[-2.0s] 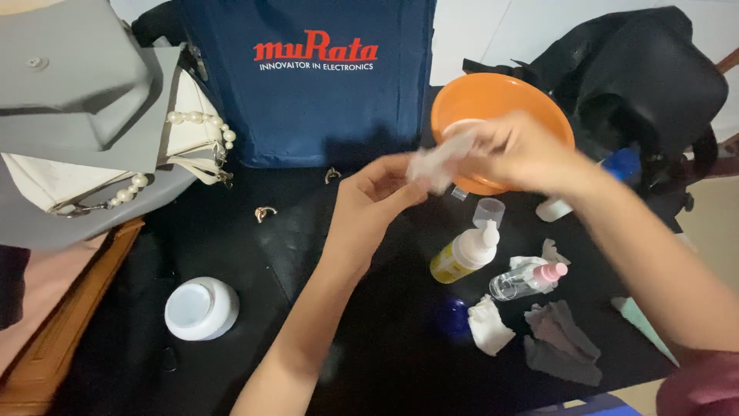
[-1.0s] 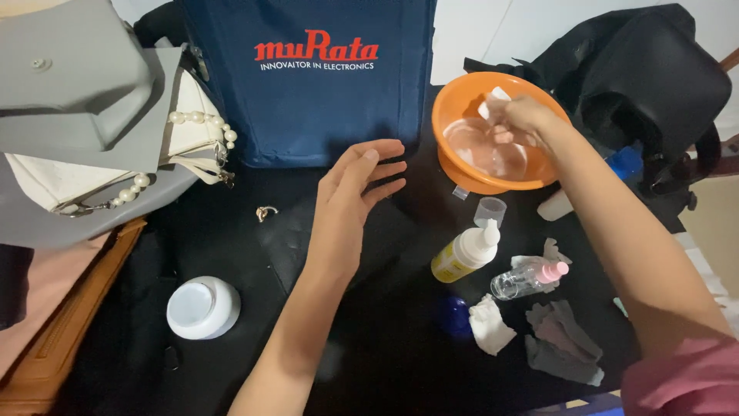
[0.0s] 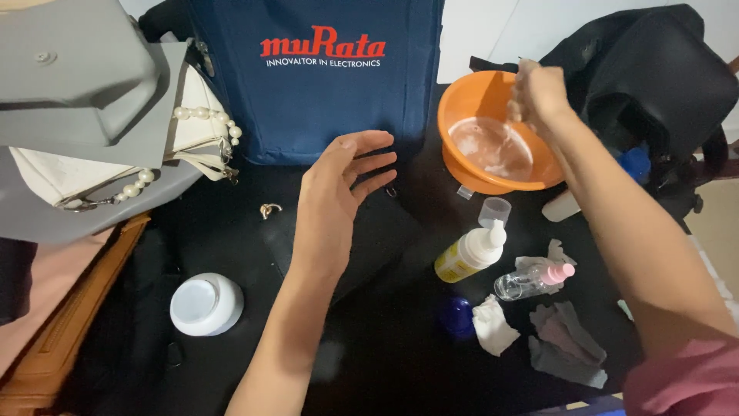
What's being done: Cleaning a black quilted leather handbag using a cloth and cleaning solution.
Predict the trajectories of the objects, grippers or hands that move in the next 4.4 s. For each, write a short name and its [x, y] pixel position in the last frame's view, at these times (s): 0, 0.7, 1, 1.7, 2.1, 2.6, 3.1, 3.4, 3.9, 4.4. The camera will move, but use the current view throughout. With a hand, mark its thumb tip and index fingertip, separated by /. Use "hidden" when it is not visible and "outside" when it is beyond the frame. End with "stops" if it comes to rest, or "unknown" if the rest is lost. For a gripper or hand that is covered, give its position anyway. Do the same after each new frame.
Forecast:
small white wiping cloth: [522, 65] [497, 83] [330, 153] [298, 175] [320, 175] [310, 222] [325, 265] [333, 260] [319, 271] [355, 250]
black quilted leather handbag: [345, 237] [345, 237] [345, 237] [345, 237] [345, 237] [327, 239] [352, 257] [359, 275] [337, 244] [337, 252]
left hand: [349, 142]/[389, 137] [349, 175]/[363, 157] [333, 176]/[336, 168] [300, 180]/[290, 190] [302, 184]/[305, 180] [276, 181]/[264, 190] [320, 228]/[281, 196] [320, 224]/[305, 225] [265, 201]/[269, 220] [275, 215]/[283, 225]
right hand: [523, 69]/[535, 81] [493, 76]/[476, 60] [325, 127]/[294, 95] [313, 166]/[313, 169] [331, 164]/[327, 159] [333, 225]/[323, 215] [314, 270]/[325, 237] [327, 274]/[332, 246] [319, 309]/[311, 271] [337, 298]/[338, 252]

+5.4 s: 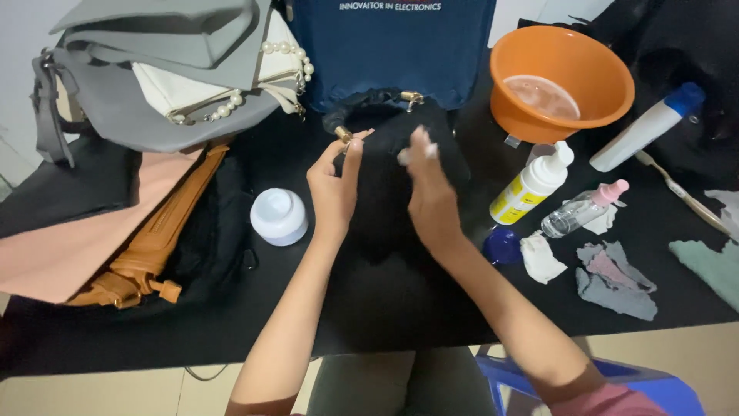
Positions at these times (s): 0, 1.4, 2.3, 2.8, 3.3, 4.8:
small white wiping cloth: [418, 150] [408, 131] [424, 132] [420, 119] [416, 109] [403, 182]
black quilted leather handbag: [404, 159] [397, 158] [397, 150] [403, 156] [406, 157] [396, 143]
left hand: [360, 135]/[370, 140] [381, 185]/[361, 138] [382, 193]/[359, 128] [381, 192]/[361, 125] [386, 194]/[365, 125] [374, 155]/[359, 125]
right hand: [415, 168]/[413, 135] [394, 176]/[400, 136] [406, 176]/[410, 142] [407, 163]/[403, 124] [414, 153]/[405, 114] [400, 218]/[396, 182]

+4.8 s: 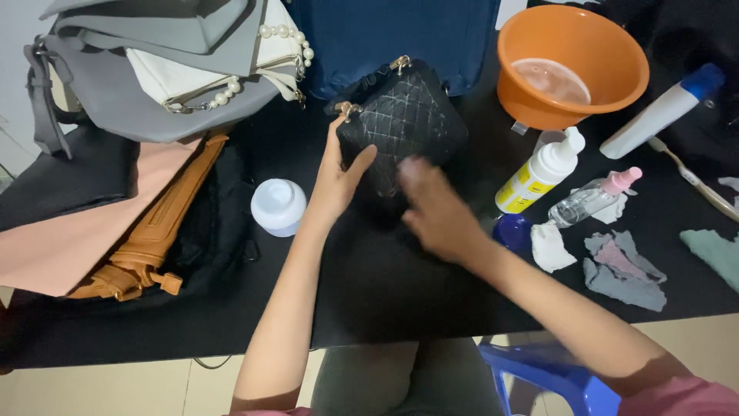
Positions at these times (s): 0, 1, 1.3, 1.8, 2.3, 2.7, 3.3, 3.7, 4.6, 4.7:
small white wiping cloth: [408, 170] [463, 123] [389, 178] [435, 130] [422, 94] [404, 110] [412, 107] [425, 101] [362, 176] [406, 135]
black quilted leather handbag: [401, 129] [391, 133] [393, 132] [394, 130] [393, 132] [386, 137] [385, 132] [385, 130] [391, 134] [388, 137]
left hand: [377, 142]/[361, 110] [353, 124]/[326, 108] [350, 126]/[329, 109] [378, 143]/[349, 112] [374, 148]/[348, 111] [369, 148]/[341, 112] [362, 149]/[341, 112] [339, 128]/[338, 115] [329, 123]/[334, 111] [332, 125]/[334, 112]
right hand: [404, 207]/[400, 170] [439, 164]/[445, 128] [390, 220]/[385, 179] [416, 170]/[419, 135] [408, 135]/[409, 98] [399, 150]/[390, 115] [412, 139]/[408, 110] [401, 145]/[407, 106] [373, 212]/[360, 175] [399, 179]/[394, 142]

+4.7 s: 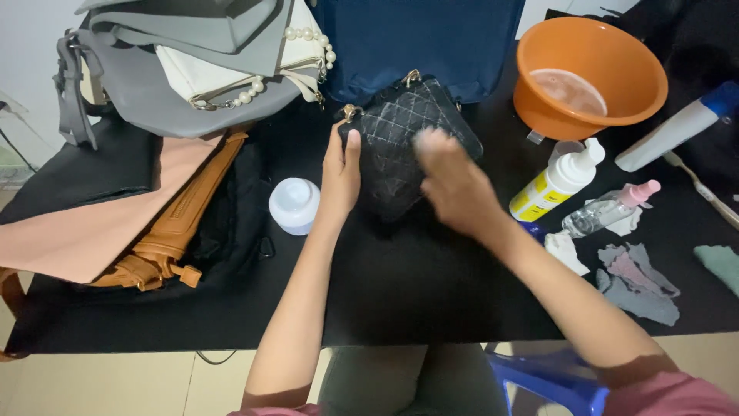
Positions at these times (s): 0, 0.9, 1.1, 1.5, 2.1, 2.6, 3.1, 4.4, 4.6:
small white wiping cloth: [426, 140] [380, 200] [428, 149] [419, 159] [459, 129] [423, 126] [395, 110] [441, 81] [385, 154]
left hand: [355, 127]/[356, 115] [363, 132]/[346, 118] [365, 133]/[346, 117] [367, 131]/[349, 117] [370, 135]/[353, 118] [370, 134]/[350, 115] [339, 125]/[350, 119] [378, 141]/[369, 123] [365, 131]/[358, 120]
right hand: [417, 183]/[414, 146] [378, 245]/[374, 199] [416, 192]/[416, 154] [414, 201]/[413, 165] [445, 171]/[449, 135] [413, 176]/[411, 135] [383, 155]/[384, 116] [435, 122]/[422, 90] [402, 180]/[384, 148]

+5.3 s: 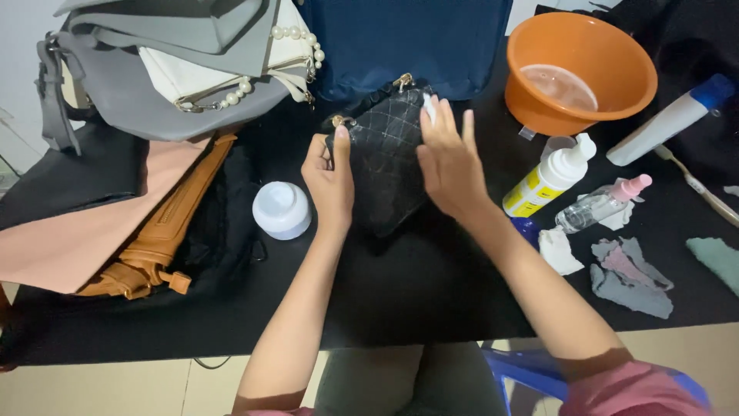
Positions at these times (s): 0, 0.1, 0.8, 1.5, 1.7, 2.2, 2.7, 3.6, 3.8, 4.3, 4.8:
small white wiping cloth: [430, 107] [416, 112] [360, 182] [416, 178] [423, 143] [442, 146] [430, 150] [438, 95] [362, 183] [358, 200] [344, 145]
black quilted leather handbag: [398, 153] [400, 152] [408, 151] [413, 164] [407, 160] [400, 157] [396, 154] [396, 160] [402, 152] stops
left hand: [337, 131]/[344, 156] [338, 131]/[345, 157] [337, 134]/[344, 158] [355, 135]/[355, 154] [352, 135]/[353, 153] [336, 135]/[343, 155] [333, 134]/[339, 154] [336, 131]/[344, 150] [334, 131]/[342, 148] [333, 133]/[344, 148] [313, 137]/[343, 139]
right hand: [414, 154]/[415, 113] [402, 160]/[403, 118] [362, 227]/[354, 182] [413, 219]/[408, 181] [402, 191]/[406, 149] [417, 200]/[426, 159] [416, 203]/[417, 163] [414, 138]/[419, 99] [373, 226]/[362, 180] [365, 249]/[352, 203] [354, 200]/[337, 155]

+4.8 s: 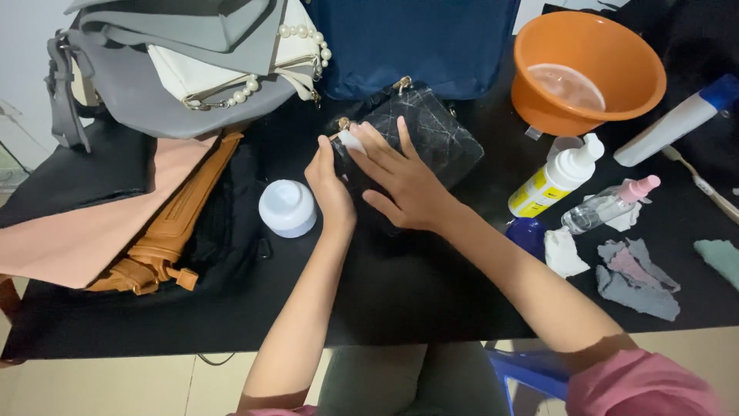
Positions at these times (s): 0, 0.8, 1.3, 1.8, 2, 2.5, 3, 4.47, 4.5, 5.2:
small white wiping cloth: [351, 140] [390, 134] [420, 123] [442, 143] [367, 230] [377, 228] [359, 182] [347, 166] [352, 171] [353, 191]
black quilted leather handbag: [411, 148] [414, 154] [405, 164] [400, 162] [405, 156] [407, 157] [407, 155] [415, 157] [413, 158] [419, 159]
left hand: [320, 132]/[350, 134] [348, 134]/[357, 133] [331, 138]/[343, 141] [328, 138]/[342, 141] [322, 139]/[336, 143] [324, 138]/[338, 143] [327, 137]/[342, 141] [332, 144]/[346, 145] [332, 142]/[347, 144] [308, 138]/[350, 129]
right hand: [360, 196]/[344, 150] [384, 197]/[381, 147] [406, 177]/[407, 135] [426, 196]/[427, 157] [378, 273]/[368, 226] [381, 272]/[375, 227] [361, 228]/[358, 183] [352, 209]/[342, 174] [360, 208]/[349, 173] [359, 240]/[347, 201]

